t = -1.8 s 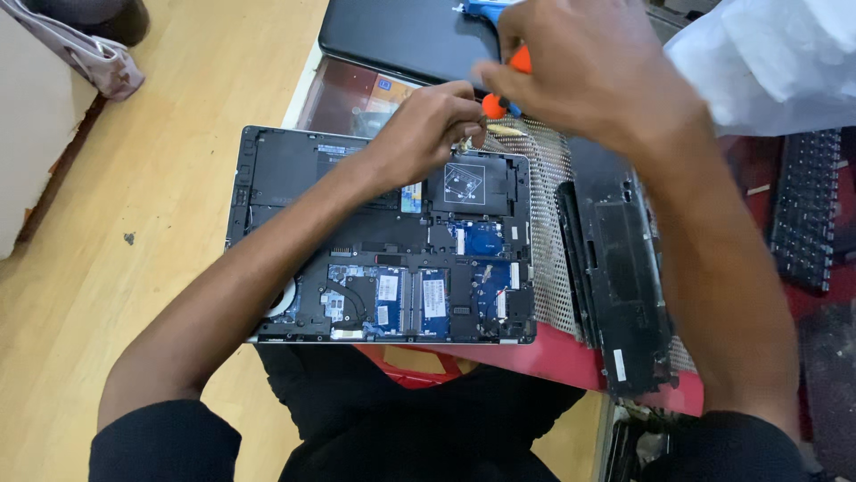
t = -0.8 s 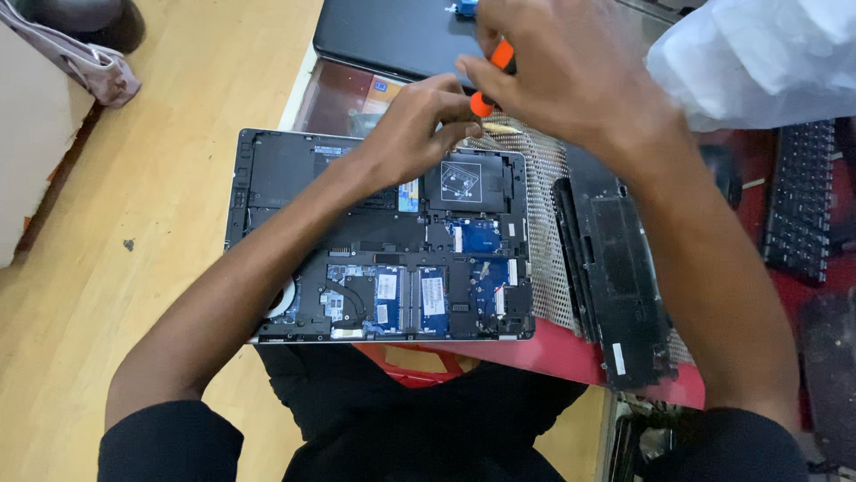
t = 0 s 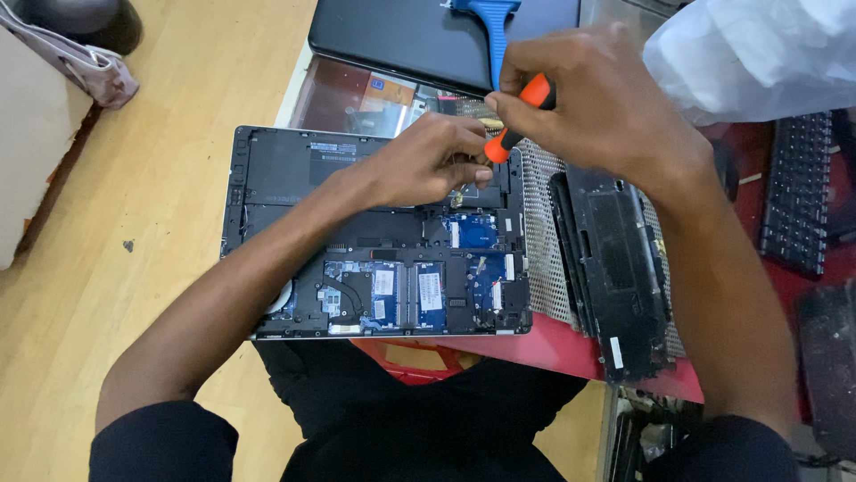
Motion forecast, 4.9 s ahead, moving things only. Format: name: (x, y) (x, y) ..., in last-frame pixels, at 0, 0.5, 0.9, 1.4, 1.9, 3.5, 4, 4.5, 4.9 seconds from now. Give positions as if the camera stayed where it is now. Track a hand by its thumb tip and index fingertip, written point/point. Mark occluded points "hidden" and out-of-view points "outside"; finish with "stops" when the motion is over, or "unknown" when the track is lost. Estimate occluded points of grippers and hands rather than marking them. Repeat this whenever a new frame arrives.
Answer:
orange and black screwdriver: (500, 147) (499, 148) (485, 152) (482, 160) (484, 168) (487, 165) (475, 162) (490, 167) (534, 161)
left hand: (492, 180)/(479, 194) (492, 179)/(480, 193) (480, 191)/(480, 189) (480, 198)/(477, 203) (459, 194)/(466, 214) outside/(187, 467) (211, 469)/outside (406, 369)/(415, 338) (447, 341)/(447, 294)
right hand: (495, 105)/(520, 112) (494, 100)/(517, 112) (536, 152)/(493, 99) (513, 95)/(582, 110) (532, 187)/(491, 86) (489, 165)/(478, 124) (484, 168)/(486, 128) (486, 174)/(472, 114) (529, 140)/(537, 130)

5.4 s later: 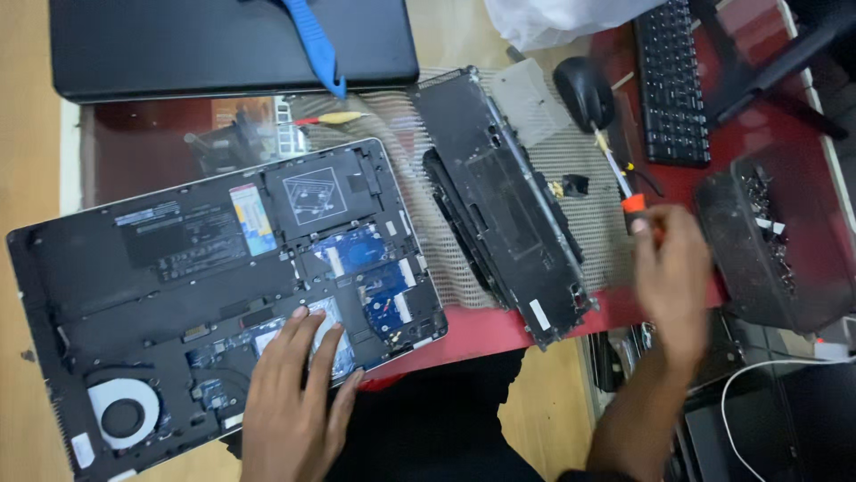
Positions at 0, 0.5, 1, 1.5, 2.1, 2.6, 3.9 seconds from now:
orange and black screwdriver: (634, 208) (573, 229) stops
small black wired laptop component: (421, 301) (421, 301) (421, 301) (392, 336) (398, 333) (397, 342) (402, 349)
left hand: (360, 384)/(340, 332) outside (357, 385)/(365, 341) (378, 355)/(384, 332) (353, 371)/(383, 341) (357, 380)/(385, 348) (355, 385)/(387, 353)
right hand: (642, 229)/(647, 221) (656, 236)/(672, 225) (402, 370)/(401, 334) (408, 343)/(401, 327) (402, 349)/(401, 338) (400, 349)/(399, 341) (403, 343)/(408, 344)

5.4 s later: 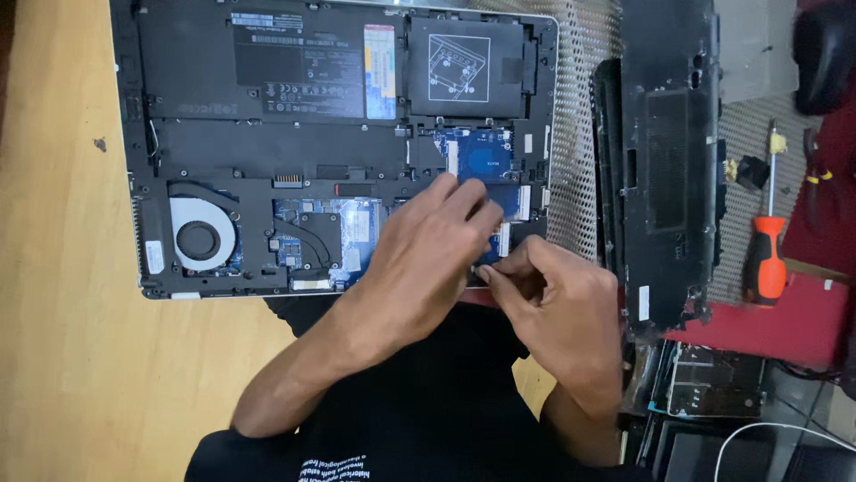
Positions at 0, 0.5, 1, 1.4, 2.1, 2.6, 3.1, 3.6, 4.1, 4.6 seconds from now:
left hand: (486, 284)/(489, 231) (485, 266)/(479, 251) (498, 290)/(484, 245) (470, 266)/(476, 264) (457, 290)/(477, 268) (458, 282)/(478, 270) (472, 272)/(480, 272) (475, 276)/(470, 269) (501, 261)/(493, 242) (459, 270)/(471, 272)
right hand: (485, 281)/(502, 288) (482, 274)/(498, 282) (481, 275)/(502, 279) (488, 273)/(498, 279) (480, 270)/(497, 277) (494, 280)/(497, 267) (492, 282)/(506, 275) (498, 281)/(505, 277) (499, 280)/(510, 273) (492, 284)/(503, 279)

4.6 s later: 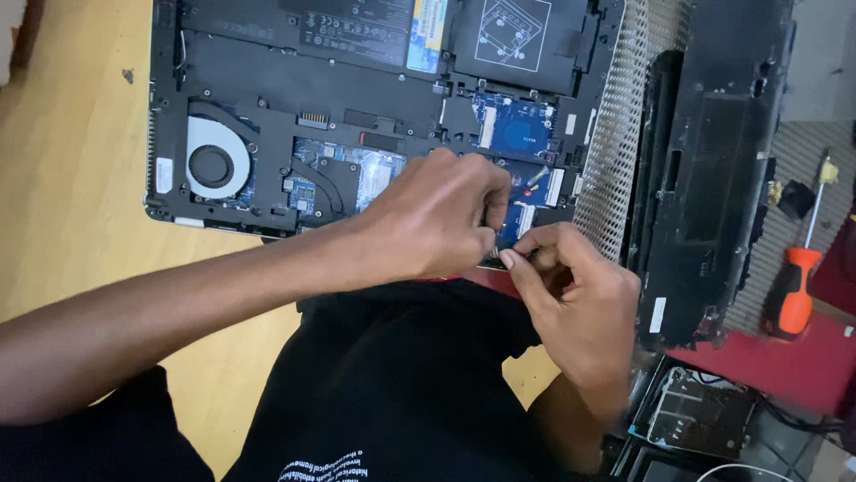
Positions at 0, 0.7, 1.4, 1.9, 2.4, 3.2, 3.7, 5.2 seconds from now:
left hand: (477, 242)/(489, 245) (483, 239)/(491, 242) (506, 233)/(501, 241) (496, 231)/(492, 229) (492, 227)/(503, 222) (478, 240)/(507, 223) (487, 251)/(520, 223) (474, 234)/(498, 228)
right hand: (508, 263)/(520, 260) (500, 264)/(516, 260) (499, 256)/(514, 268) (503, 261)/(516, 270) (503, 253)/(521, 282) (503, 254)/(516, 280) (503, 243)/(513, 276) (499, 257)/(503, 295)

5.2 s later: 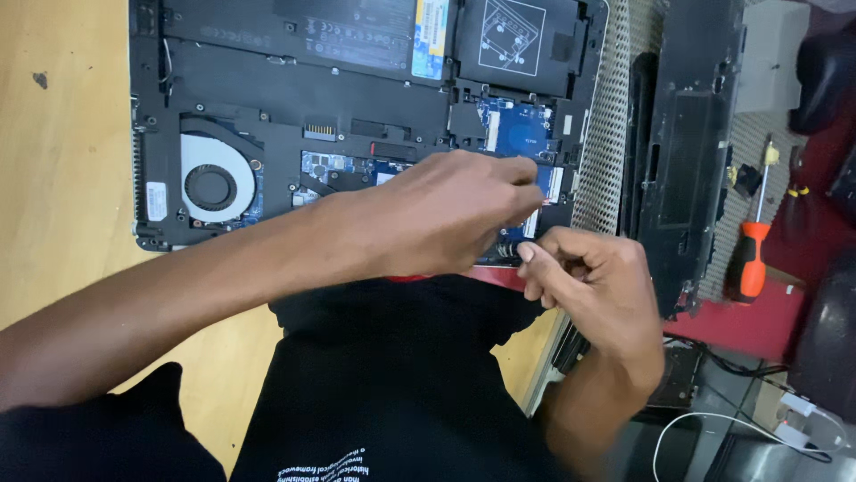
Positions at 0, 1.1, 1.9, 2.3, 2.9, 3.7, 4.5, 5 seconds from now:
small black wired laptop component: (508, 249) hidden (520, 250) (519, 249) (512, 249) hidden (511, 248) (528, 250)
left hand: (490, 236)/(514, 229) (507, 237)/(519, 226) (494, 241)/(499, 243) (474, 247)/(520, 246) (510, 267)/(513, 232) (524, 254)/(522, 251) (506, 240)/(524, 220) (466, 234)/(532, 197)
right hand: (519, 257)/(526, 293) (514, 248)/(525, 293) (524, 260)/(530, 250) (525, 259)/(530, 255) (518, 260)/(528, 260) (519, 253)/(530, 255) (512, 249)/(528, 249) (520, 294)/(520, 285)

